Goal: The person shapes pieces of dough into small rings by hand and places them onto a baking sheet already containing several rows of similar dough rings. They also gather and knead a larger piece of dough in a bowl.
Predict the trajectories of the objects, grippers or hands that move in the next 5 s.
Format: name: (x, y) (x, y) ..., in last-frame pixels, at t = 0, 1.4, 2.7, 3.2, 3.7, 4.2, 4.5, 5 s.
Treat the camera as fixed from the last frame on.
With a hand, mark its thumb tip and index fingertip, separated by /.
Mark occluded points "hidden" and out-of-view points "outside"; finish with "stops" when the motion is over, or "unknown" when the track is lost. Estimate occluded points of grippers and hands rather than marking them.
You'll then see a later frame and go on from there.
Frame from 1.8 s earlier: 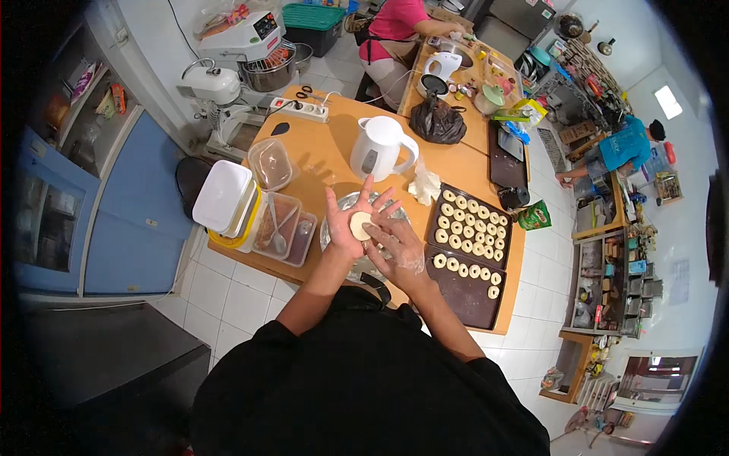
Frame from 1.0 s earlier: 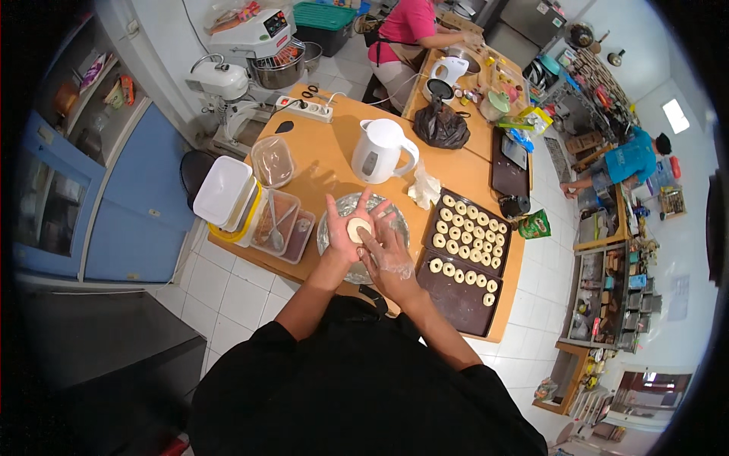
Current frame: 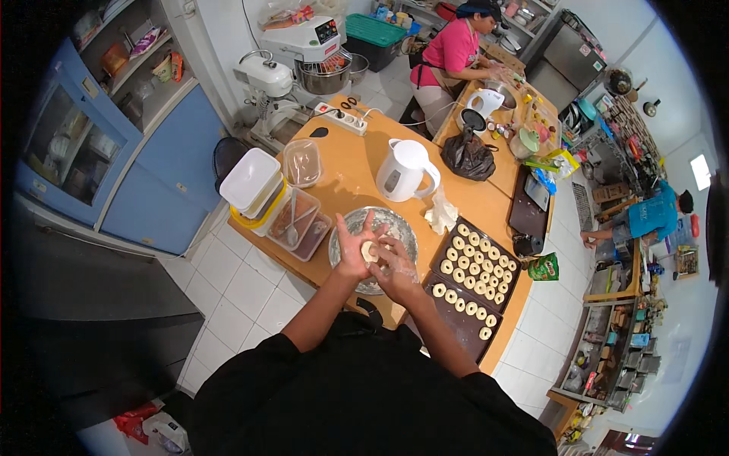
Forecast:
left hand: (335, 213)/(377, 207) (371, 244)/(371, 241) (374, 246)/(373, 239) (371, 243)/(372, 239) (377, 251)/(378, 247) (368, 242)/(372, 240) (369, 244)/(372, 242) (370, 248)/(365, 234)
right hand: (372, 264)/(372, 249) (385, 239)/(375, 236) (382, 244)/(382, 228) (388, 240)/(385, 228) (384, 243)/(382, 239) (385, 247)/(385, 238) (386, 244)/(385, 240) (390, 246)/(389, 242)

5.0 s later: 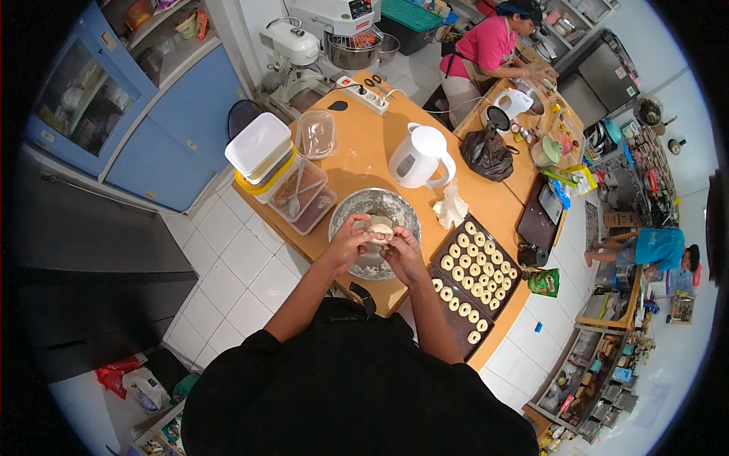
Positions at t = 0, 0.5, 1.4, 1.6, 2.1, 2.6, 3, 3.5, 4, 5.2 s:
left hand: (372, 233)/(369, 218) (381, 234)/(381, 224) (369, 226)/(382, 231) (366, 226)/(381, 229) (360, 216)/(385, 222) (370, 221)/(384, 226) (376, 236)/(379, 227) (378, 235)/(379, 226) (378, 234)/(379, 221) (380, 238)/(382, 220)
right hand: (392, 234)/(392, 230) (390, 231)/(394, 223) (383, 232)/(378, 224) (392, 226)/(386, 220) (399, 219)/(385, 215) (392, 226)/(385, 219) (390, 229)/(388, 221) (390, 227)/(386, 219) (392, 227)/(390, 226) (392, 227)/(385, 220)

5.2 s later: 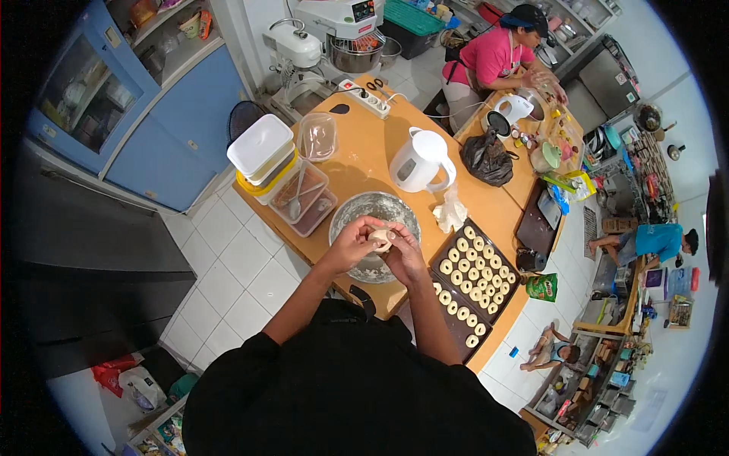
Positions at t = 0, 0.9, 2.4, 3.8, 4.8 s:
left hand: (380, 241)/(383, 223) (373, 231)/(377, 220) (369, 228)/(371, 214) (375, 236)/(376, 219) (376, 234)/(375, 212)

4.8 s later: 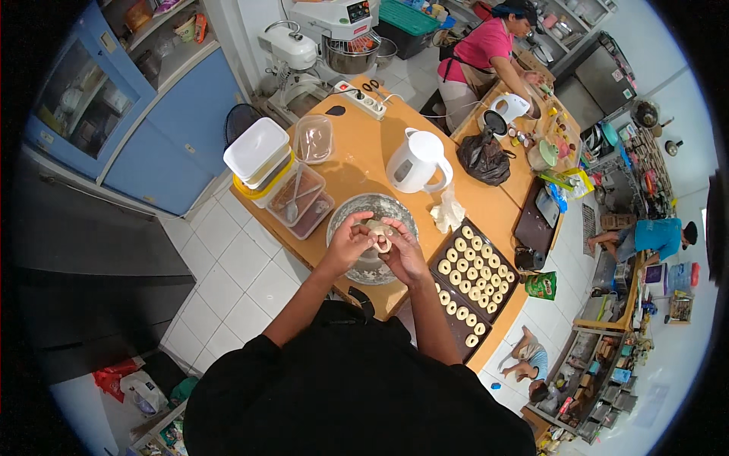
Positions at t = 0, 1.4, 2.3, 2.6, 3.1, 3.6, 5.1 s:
left hand: (374, 236)/(372, 213) (363, 222)/(370, 215) (371, 229)/(375, 228) (368, 230)/(368, 219) (374, 235)/(368, 212) (369, 229)/(369, 215) (373, 234)/(370, 213)

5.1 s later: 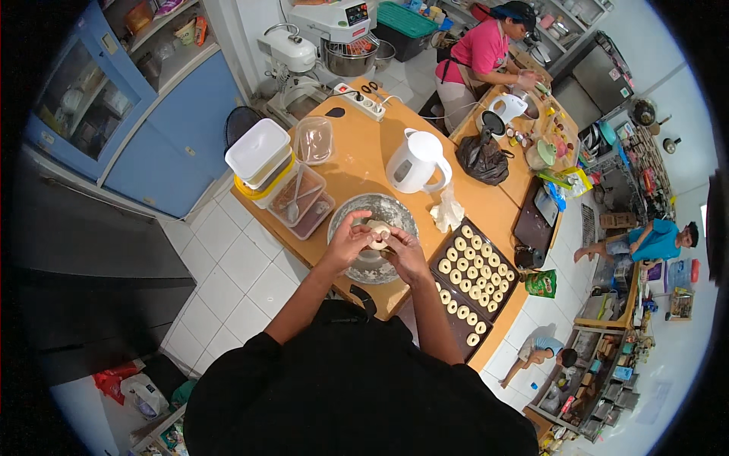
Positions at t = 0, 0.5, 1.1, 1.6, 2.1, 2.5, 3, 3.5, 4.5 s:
left hand: (374, 233)/(370, 213) (373, 231)/(376, 229) (373, 230)/(381, 232) (375, 230)/(380, 229) (373, 232)/(378, 227) (377, 237)/(378, 227) (372, 230)/(374, 221) (363, 220)/(377, 223) (369, 224)/(380, 227)

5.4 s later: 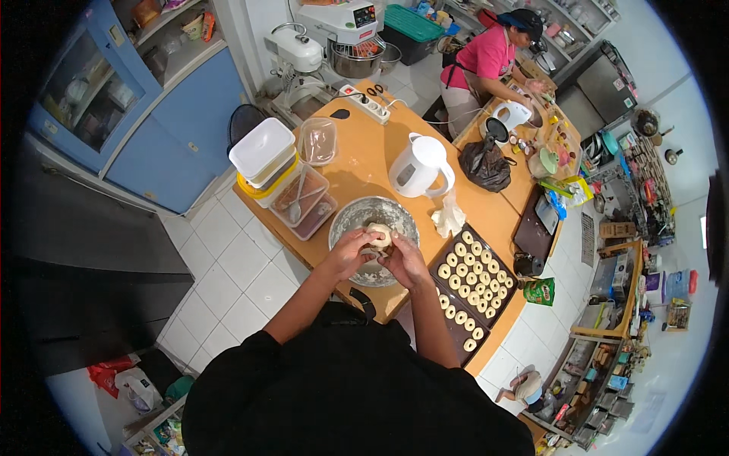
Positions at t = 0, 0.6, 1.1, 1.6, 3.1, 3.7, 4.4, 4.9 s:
left hand: (374, 232)/(382, 230) (368, 228)/(372, 220) (367, 228)/(367, 216) (366, 224)/(365, 216) (380, 238)/(383, 235) stops

